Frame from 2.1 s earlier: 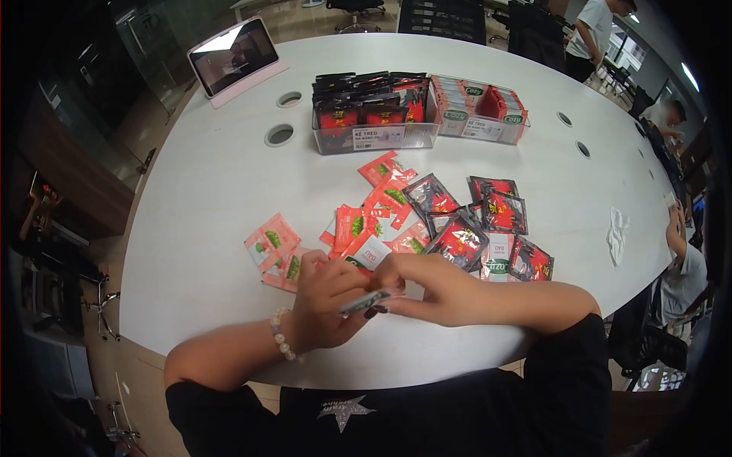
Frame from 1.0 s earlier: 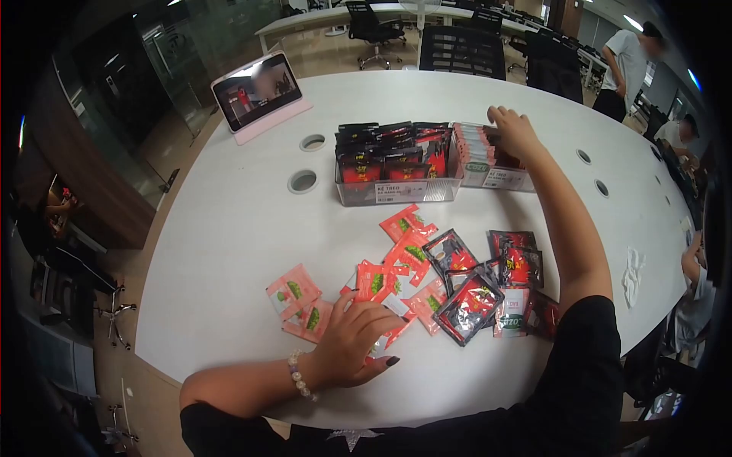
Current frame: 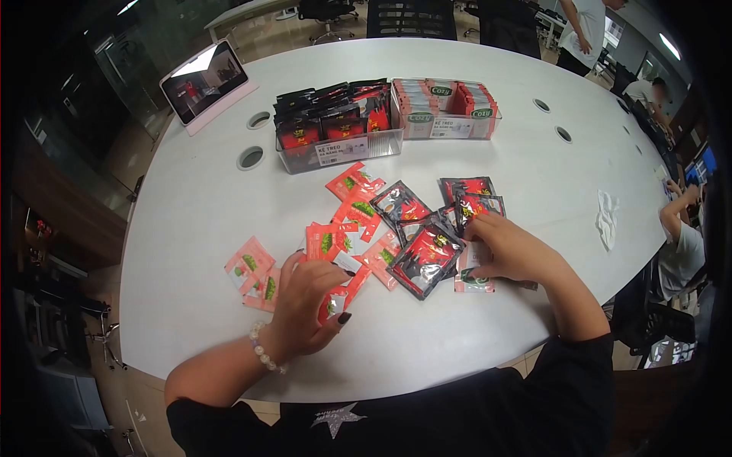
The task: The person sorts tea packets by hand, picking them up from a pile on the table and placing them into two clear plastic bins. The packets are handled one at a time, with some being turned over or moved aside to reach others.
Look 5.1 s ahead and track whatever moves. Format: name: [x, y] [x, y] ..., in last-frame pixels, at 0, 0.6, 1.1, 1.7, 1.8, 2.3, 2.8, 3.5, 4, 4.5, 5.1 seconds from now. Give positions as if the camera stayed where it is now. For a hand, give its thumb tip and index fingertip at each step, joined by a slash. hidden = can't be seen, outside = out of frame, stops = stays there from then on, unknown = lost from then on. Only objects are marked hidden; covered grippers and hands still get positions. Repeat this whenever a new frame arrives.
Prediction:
pale pink Cozy tea packet: [472, 270] [474, 203] [466, 139] [449, 68] [442, 78] [436, 86] [430, 95] [430, 95] [430, 95] hidden hidden
pale pink Cozy tea packet: [248, 264] [248, 264] [248, 264] [248, 264] [248, 264] [248, 264] [248, 264] [363, 132] [443, 61] hidden hidden
left hand: [349, 311]/[345, 278] [343, 315]/[346, 284] [343, 316]/[346, 282] [347, 315]/[349, 283] [347, 315]/[349, 283] [344, 312]/[347, 280] [353, 349]/[364, 341] [349, 370]/[362, 369] [355, 357]/[364, 355] [355, 347]/[363, 345] [351, 351]/[363, 345]
right hand: [480, 272]/[471, 241] [493, 201]/[498, 185] [447, 218]/[430, 210] [459, 57]/[456, 52] [452, 66]/[451, 63] [443, 81]/[443, 81] [297, 197]/[284, 172] [247, 266]/[229, 260] [448, 59]/[446, 50] [448, 87]/[441, 80] [373, 94]/[353, 70]

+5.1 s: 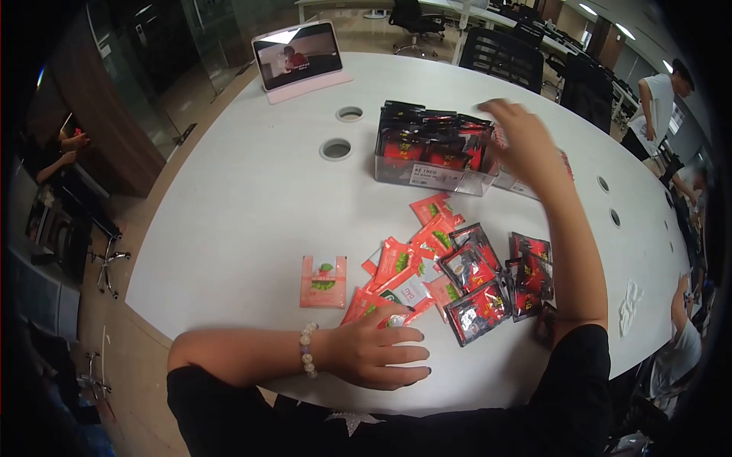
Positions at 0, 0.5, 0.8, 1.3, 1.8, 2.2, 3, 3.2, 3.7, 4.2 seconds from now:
pale pink Cozy tea packet: [324, 281] [321, 282] [328, 288] [453, 141] [533, 142] [529, 149] [535, 156] stops
pale pink Cozy tea packet: [446, 294] [446, 294] [446, 294] [446, 294] [446, 294] [446, 294] [446, 294] [444, 298] [438, 311] [429, 328]
left hand: [406, 374]/[423, 371] [402, 385]/[417, 390] [404, 383]/[419, 389] [404, 383]/[420, 383] [408, 375]/[421, 377] [408, 374]/[421, 375] [401, 390]/[412, 392] [398, 401]/[408, 402] [400, 393]/[410, 399] [411, 337]/[418, 316]
right hand: [489, 139]/[480, 109] [328, 293]/[305, 260] [335, 288]/[321, 264] [475, 166]/[459, 133] [545, 149]/[541, 140] [545, 153]/[533, 147] [456, 279]/[438, 245] [439, 308]/[433, 273] [460, 298]/[449, 270] [463, 327]/[442, 312]

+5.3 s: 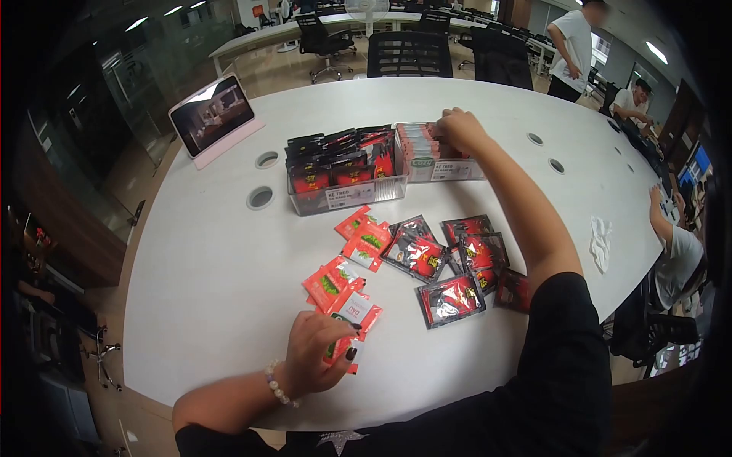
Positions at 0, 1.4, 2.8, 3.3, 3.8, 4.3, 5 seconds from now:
black and red sachet: [483, 251] [478, 246] hidden hidden hidden [384, 150] [384, 150]
black and red sachet: [514, 291] [514, 291] [514, 291] [514, 291] [514, 291] [514, 291] [540, 235]
right hand: [444, 132]/[443, 132] [482, 254]/[473, 233] [377, 174]/[356, 138] [375, 169]/[354, 132] [384, 174]/[340, 135] [481, 254]/[462, 203] [540, 238]/[560, 212]

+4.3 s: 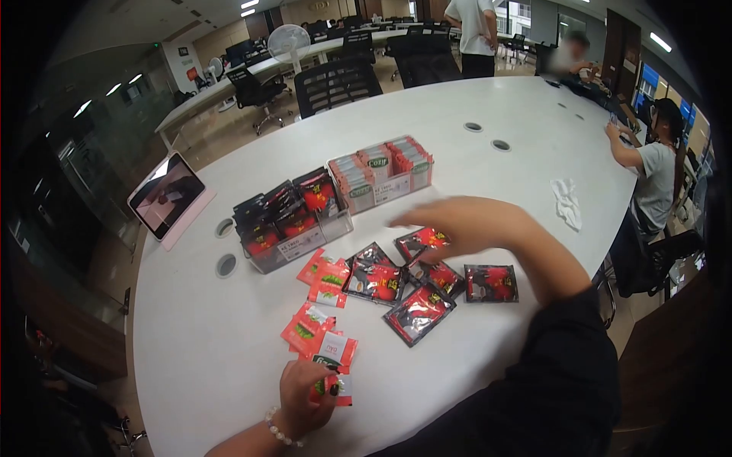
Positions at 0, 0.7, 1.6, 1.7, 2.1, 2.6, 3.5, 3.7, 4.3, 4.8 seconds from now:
black and red sachet: [491, 283] [492, 223] [313, 188] [320, 202] [320, 202] hidden hidden hidden hidden hidden
black and red sachet: [375, 281] [375, 281] [375, 281] [375, 281] [374, 285] [325, 193] [328, 206] stops
coral red Cozy tea packet: [329, 282] [329, 282] [329, 282] [329, 282] [329, 282] [329, 282] [378, 176] [388, 154] [412, 155] [382, 167]
right hand: [429, 264]/[396, 222] [492, 225]/[503, 194] [327, 197]/[319, 180] [332, 211]/[322, 186] [366, 283]/[342, 265] [338, 186]/[327, 175] [327, 228]/[314, 226] [399, 151]/[399, 144] [426, 152]/[421, 147] [389, 172]/[376, 170]

